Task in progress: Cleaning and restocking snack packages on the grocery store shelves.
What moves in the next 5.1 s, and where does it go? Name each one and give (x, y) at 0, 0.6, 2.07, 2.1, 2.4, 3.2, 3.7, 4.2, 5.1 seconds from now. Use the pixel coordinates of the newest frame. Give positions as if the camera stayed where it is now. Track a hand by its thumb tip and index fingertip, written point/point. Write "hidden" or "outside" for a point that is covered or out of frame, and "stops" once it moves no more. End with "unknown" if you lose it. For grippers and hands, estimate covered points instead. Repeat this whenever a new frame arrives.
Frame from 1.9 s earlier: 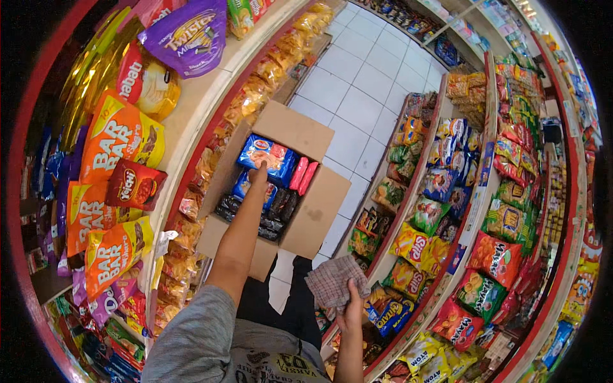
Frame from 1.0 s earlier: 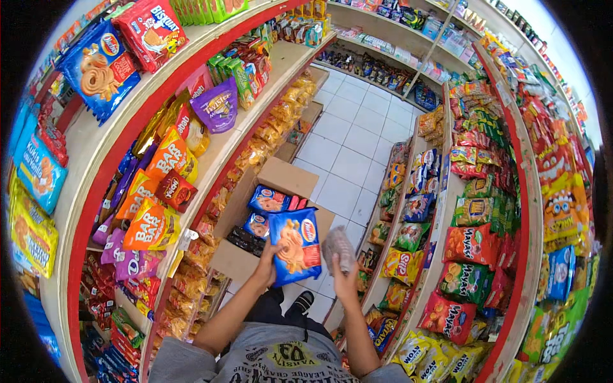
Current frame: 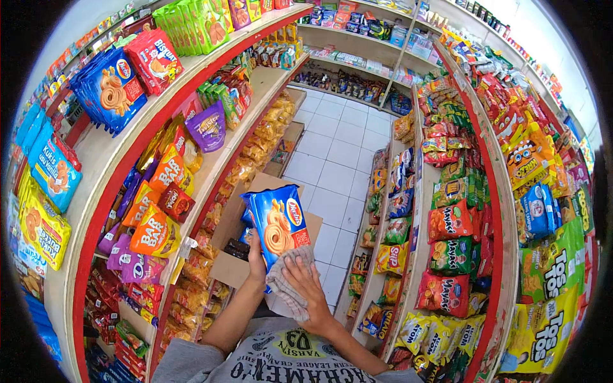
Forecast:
checkered cloth: (288, 284) (312, 283) (302, 283) (298, 292) (330, 276) (322, 299) (307, 289) (311, 268) (329, 245)
blue cookie package: (279, 230) (302, 262) (290, 280) (286, 274) (290, 275) (258, 257) (249, 243) (253, 243) (264, 245)
left hand: (254, 229)/(278, 219) (284, 263)/(303, 254) (257, 266)/(286, 258) (254, 265)/(284, 256) (256, 270)/(287, 257) (235, 259)/(262, 244) (222, 254)/(238, 230) (229, 256)/(242, 231) (236, 263)/(251, 236)
right hand: (288, 299)/(288, 266) (305, 295)/(308, 265) (300, 302)/(297, 272) (298, 308)/(294, 278) (324, 287)/(320, 264) (322, 302)/(319, 295) (315, 293)/(310, 281) (311, 269)/(310, 259) (319, 249)/(327, 241)

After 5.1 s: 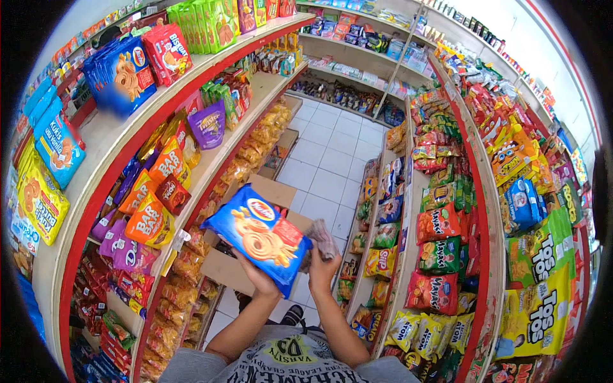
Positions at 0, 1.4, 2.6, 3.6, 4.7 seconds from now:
checkered cloth: (322, 240) (292, 274) (352, 258) (350, 257) (249, 236)
blue cookie package: (260, 236) (276, 218) (265, 237) (306, 248) (229, 259)
left hand: (232, 251)/(247, 227) (263, 235)/(258, 211) (240, 245)/(255, 220) (273, 236)/(282, 223) (210, 266)/(227, 247)
right hand: (312, 244)/(320, 236) (290, 278)/(296, 249) (356, 268)/(365, 251) (346, 254)/(337, 238) (242, 246)/(236, 219)

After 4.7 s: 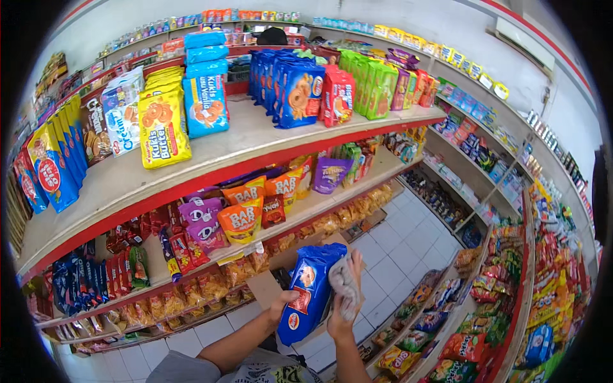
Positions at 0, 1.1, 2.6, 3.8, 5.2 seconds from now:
checkered cloth: (344, 285) (345, 216) (368, 214) (367, 234) (384, 288)
blue cookie package: (308, 292) (318, 151) (320, 102) (311, 102) hidden
left hand: (292, 288)/(311, 282) (311, 165)/(272, 140) (315, 106)/(287, 85) (311, 114)/(275, 94) (315, 271)/(302, 273)
right hand: (334, 289)/(341, 267) (360, 207)/(351, 197) (381, 208)/(371, 204) (378, 227)/(368, 222) (391, 279)/(386, 284)

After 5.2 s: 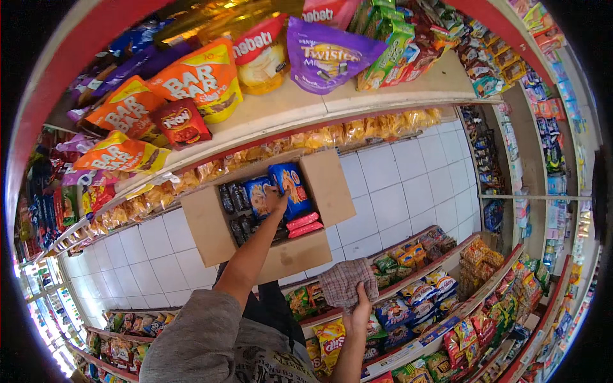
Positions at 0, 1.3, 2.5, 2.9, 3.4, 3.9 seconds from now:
checkered cloth: (348, 282) (111, 333) (97, 347) (85, 322) (100, 353) (113, 361)
blue cookie package: (290, 189) (116, 250) (109, 276) (122, 295) (94, 290) (91, 269)
left hand: (287, 189)/(271, 185) (91, 269)/(111, 248) (86, 292)/(100, 267) (89, 304)/(104, 280) (75, 305)/(80, 281) (78, 293)/(84, 268)
right hand: (362, 280)/(356, 273) (116, 334)/(96, 317) (104, 352)/(81, 333) (99, 338)/(81, 317) (111, 360)/(89, 346) (124, 369)/(99, 349)

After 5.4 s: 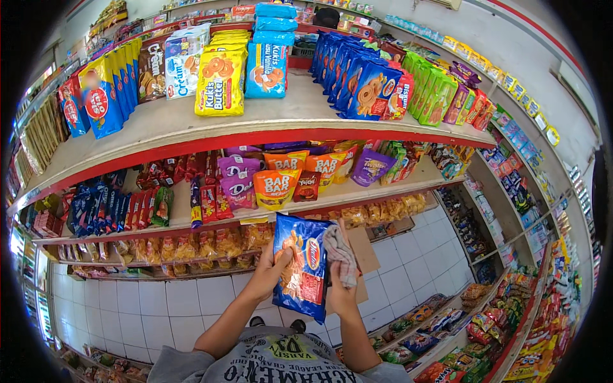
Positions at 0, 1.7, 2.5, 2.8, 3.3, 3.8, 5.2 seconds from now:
checkered cloth: (340, 254) (310, 244) (350, 241) (352, 257) (360, 247) (316, 274) (393, 203)
blue cookie package: (302, 266) (281, 254) (308, 265) (310, 251) (284, 244) (236, 223) (365, 159)
left hand: (289, 248)/(290, 235) (287, 282)/(283, 227) (295, 290)/(314, 255) (284, 263)/(310, 235) (258, 237)/(286, 225) (211, 215)/(246, 193) (367, 168)/(354, 140)
right hand: (326, 276)/(328, 260) (305, 258)/(295, 240) (350, 253)/(338, 240) (344, 264)/(343, 251) (365, 256)/(362, 248) (319, 279)/(321, 271) (386, 203)/(393, 185)

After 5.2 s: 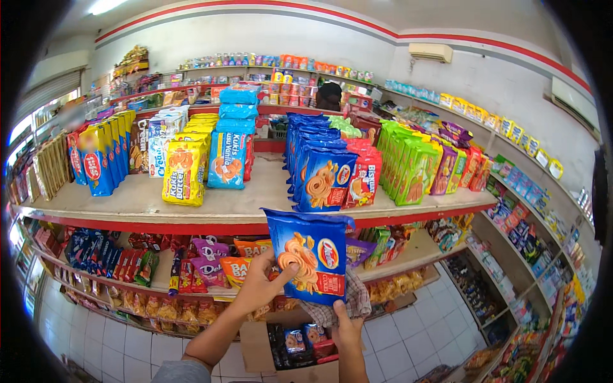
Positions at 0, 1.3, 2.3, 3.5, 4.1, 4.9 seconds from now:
checkered cloth: (345, 300) (363, 285) (365, 295) (385, 339) (367, 376) (364, 376)
blue cookie package: (308, 257) (317, 115) (315, 118) hidden hidden hidden
left hand: (300, 269)/(292, 238) (305, 105)/(288, 105) (314, 126)/(324, 110) (330, 324)/(334, 321) (320, 347)/(311, 340) (324, 351)/(306, 341)
right hand: (334, 301)/(349, 280) (378, 284)/(372, 274) (375, 294)/(375, 287) (398, 336)/(392, 333) (381, 372)/(376, 372) (376, 372)/(374, 373)

